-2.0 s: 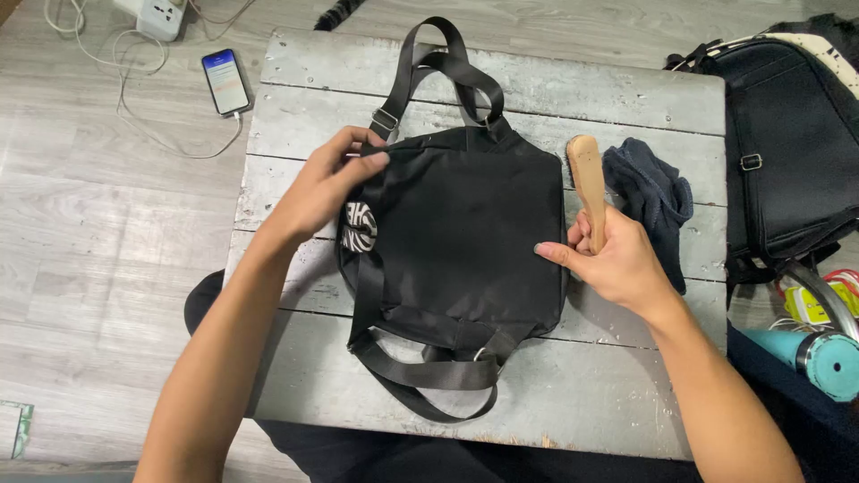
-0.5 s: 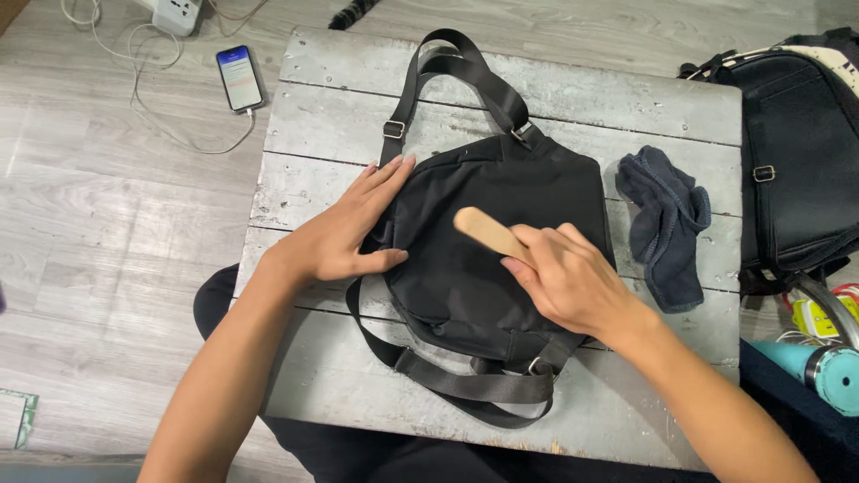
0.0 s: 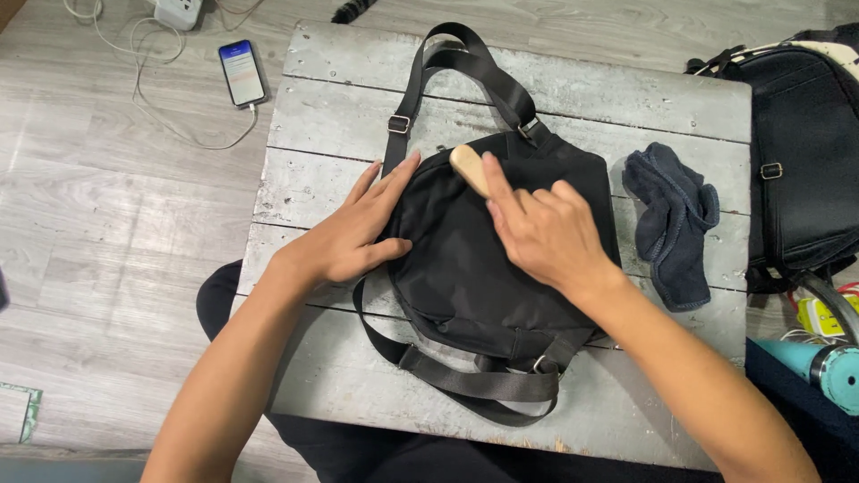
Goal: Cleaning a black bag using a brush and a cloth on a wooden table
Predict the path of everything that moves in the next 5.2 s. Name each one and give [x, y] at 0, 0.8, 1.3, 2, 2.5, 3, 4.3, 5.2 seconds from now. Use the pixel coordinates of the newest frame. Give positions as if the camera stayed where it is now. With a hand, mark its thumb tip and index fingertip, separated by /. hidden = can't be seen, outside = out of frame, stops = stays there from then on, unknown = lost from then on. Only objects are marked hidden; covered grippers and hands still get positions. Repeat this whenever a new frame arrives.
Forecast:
wooden-handled brush: [481, 178] [469, 240] [463, 283] [510, 236] [489, 264] [472, 295] [477, 285] [450, 302]
left hand: [415, 250]/[421, 158] [426, 224]/[430, 167] [427, 221]/[430, 165] [428, 221]/[431, 166] [428, 220]/[432, 163] [424, 220]/[448, 176] stops
right hand: [494, 207]/[485, 164] [487, 260]/[465, 223] [488, 297]/[458, 265] [531, 260]/[509, 223] [515, 284]/[491, 252] [495, 308]/[469, 281] [499, 298]/[474, 271] [471, 315]/[445, 286]

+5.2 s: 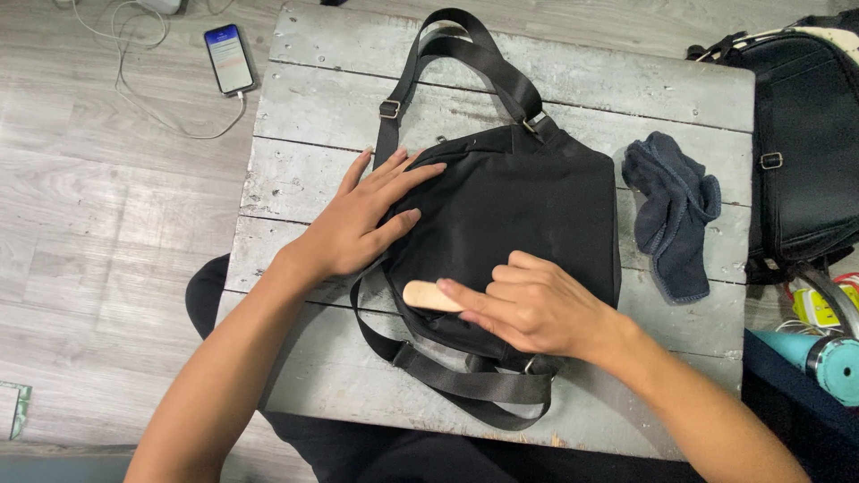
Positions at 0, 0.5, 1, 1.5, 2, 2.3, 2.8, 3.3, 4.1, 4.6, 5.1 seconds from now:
wooden-handled brush: [444, 298] [449, 286] [512, 229] [535, 211] [539, 208] [480, 300] [491, 277] [492, 268] [495, 264] [483, 259] [465, 237]
right hand: [466, 311]/[439, 282] [473, 297]/[442, 270] [533, 251]/[511, 217] [552, 235]/[536, 201] [557, 233]/[543, 194] [504, 308]/[476, 279] [518, 289]/[492, 261] [518, 281]/[495, 256] [521, 283]/[498, 256] [504, 276]/[481, 248] [485, 253]/[464, 225]

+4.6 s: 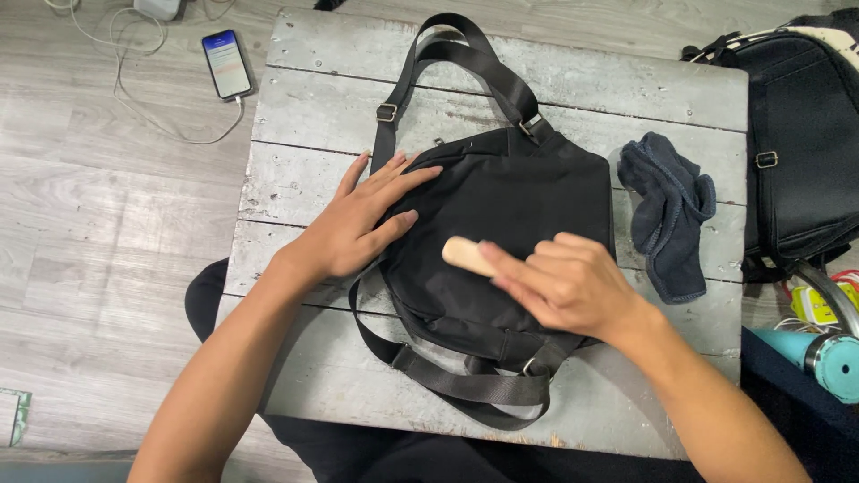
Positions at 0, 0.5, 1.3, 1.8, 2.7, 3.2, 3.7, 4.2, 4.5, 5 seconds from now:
wooden-handled brush: [479, 260] [462, 239] [468, 227] [477, 244] [451, 296] [466, 255] [470, 286] [474, 285] [484, 250] [471, 285]
right hand: [501, 277]/[478, 250] [481, 254]/[460, 227] [487, 244]/[472, 215] [498, 261]/[477, 231] [473, 306]/[443, 279] [485, 275]/[462, 244] [491, 295]/[466, 273] [494, 293]/[472, 274] [505, 270]/[488, 244] [493, 293]/[469, 271]

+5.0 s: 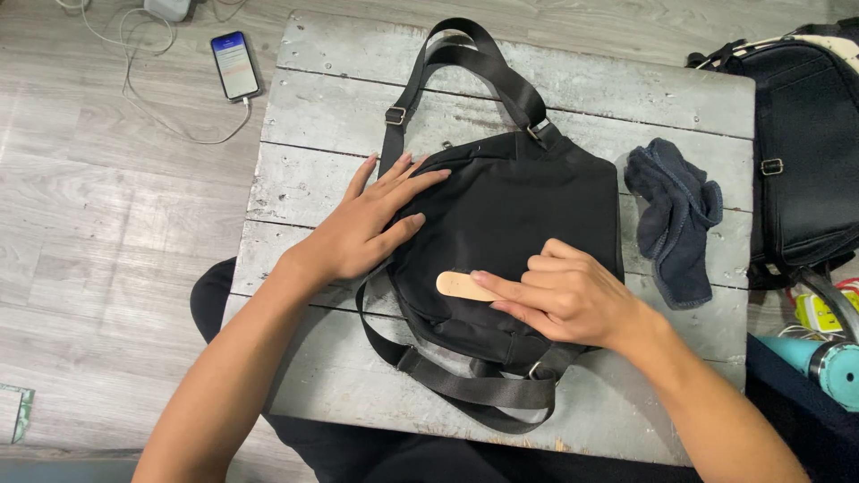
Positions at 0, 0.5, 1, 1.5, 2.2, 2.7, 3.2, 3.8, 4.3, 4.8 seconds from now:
black fabric bag with straps: [503, 246] [503, 247] [503, 247] [503, 248] [503, 246] [504, 245] [503, 245] [504, 246] [508, 253] [515, 262]
wooden-handled brush: [478, 288] [477, 283] [495, 252] [509, 238] [483, 271] [477, 299] [475, 296] [535, 203] [533, 214] [485, 192]
left hand: [420, 220]/[445, 179] [419, 219]/[444, 178] [422, 218]/[444, 179] [420, 220]/[445, 179] [422, 218]/[444, 179] [423, 218]/[445, 176] [423, 220]/[445, 178] [423, 220]/[445, 179] [427, 232]/[432, 161] [423, 280]/[436, 172]
right hand: [500, 296]/[476, 274] [504, 294]/[478, 268] [515, 267]/[496, 240] [529, 256]/[510, 227] [507, 286]/[486, 261] [497, 306]/[472, 285] [497, 304]/[473, 281] [551, 226]/[539, 195] [546, 239]/[539, 198] [508, 195]/[488, 174]

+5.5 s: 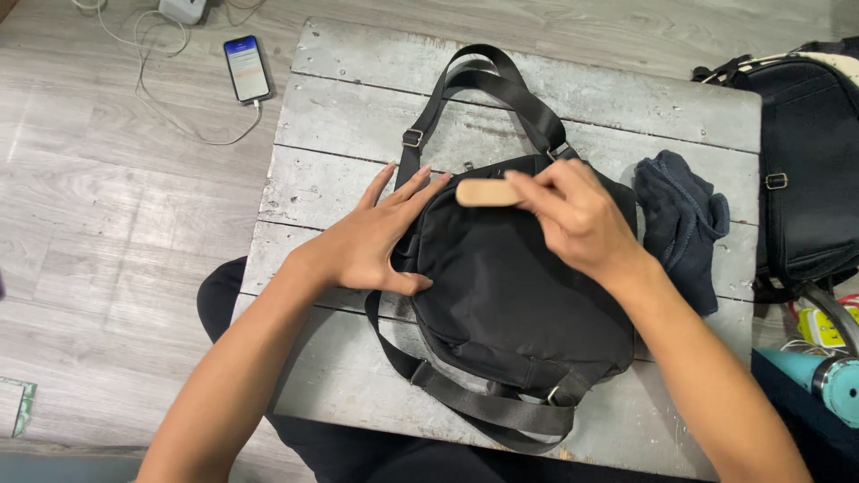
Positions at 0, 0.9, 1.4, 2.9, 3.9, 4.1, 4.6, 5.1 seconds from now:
black fabric bag with straps: [521, 271] [524, 271] [522, 271] [507, 232] stops
wooden-handled brush: [498, 193] [458, 287] [468, 302] [513, 243] [451, 254] [496, 320] [516, 330] [538, 319]
left hand: [428, 292]/[449, 179] [423, 272]/[446, 179] [426, 272]/[446, 179] [453, 123]/[455, 91] [451, 202]/[465, 168] stops
right hand: [526, 200]/[510, 179] [486, 286]/[465, 272] [493, 305]/[472, 289] [533, 262]/[527, 229] [474, 263]/[449, 240] [520, 320]/[489, 311] [550, 328]/[512, 308] [567, 317]/[538, 295]

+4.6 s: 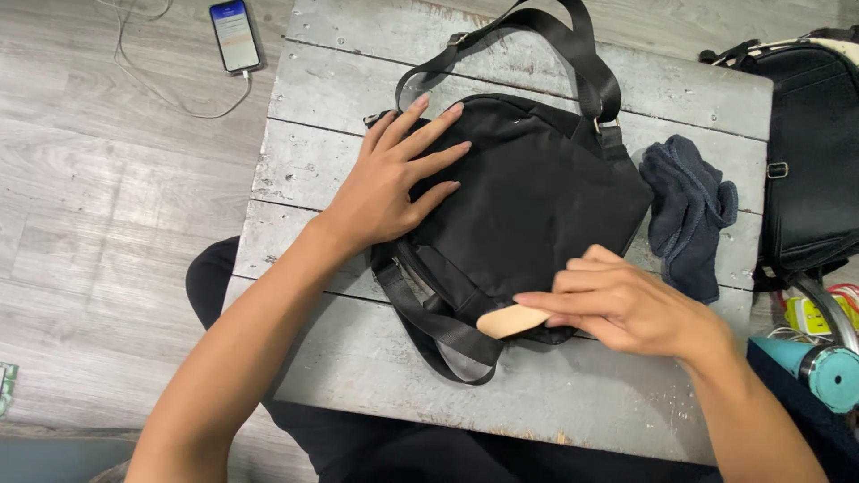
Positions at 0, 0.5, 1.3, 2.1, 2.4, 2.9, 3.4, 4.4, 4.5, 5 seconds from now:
black fabric bag with straps: [513, 216] [516, 216] [516, 216] [493, 208] [476, 204] stops
wooden-handled brush: [519, 317] [542, 306] [527, 281] [578, 224] [547, 246] [547, 245] [591, 217] [589, 217] [568, 233] [579, 227]
left hand: [456, 185]/[469, 146] [456, 188]/[472, 152] [456, 190]/[474, 152] [428, 174]/[448, 135] [403, 161]/[438, 119] [456, 234]/[468, 149] stops
right hand: [555, 315]/[517, 294] [571, 304]/[543, 282] [554, 277]/[530, 258] [591, 244]/[592, 216] [566, 265]/[567, 241] [569, 264]/[554, 251] [616, 240]/[596, 219] [614, 239]/[597, 218] [589, 259]/[573, 242] [606, 253]/[593, 237]

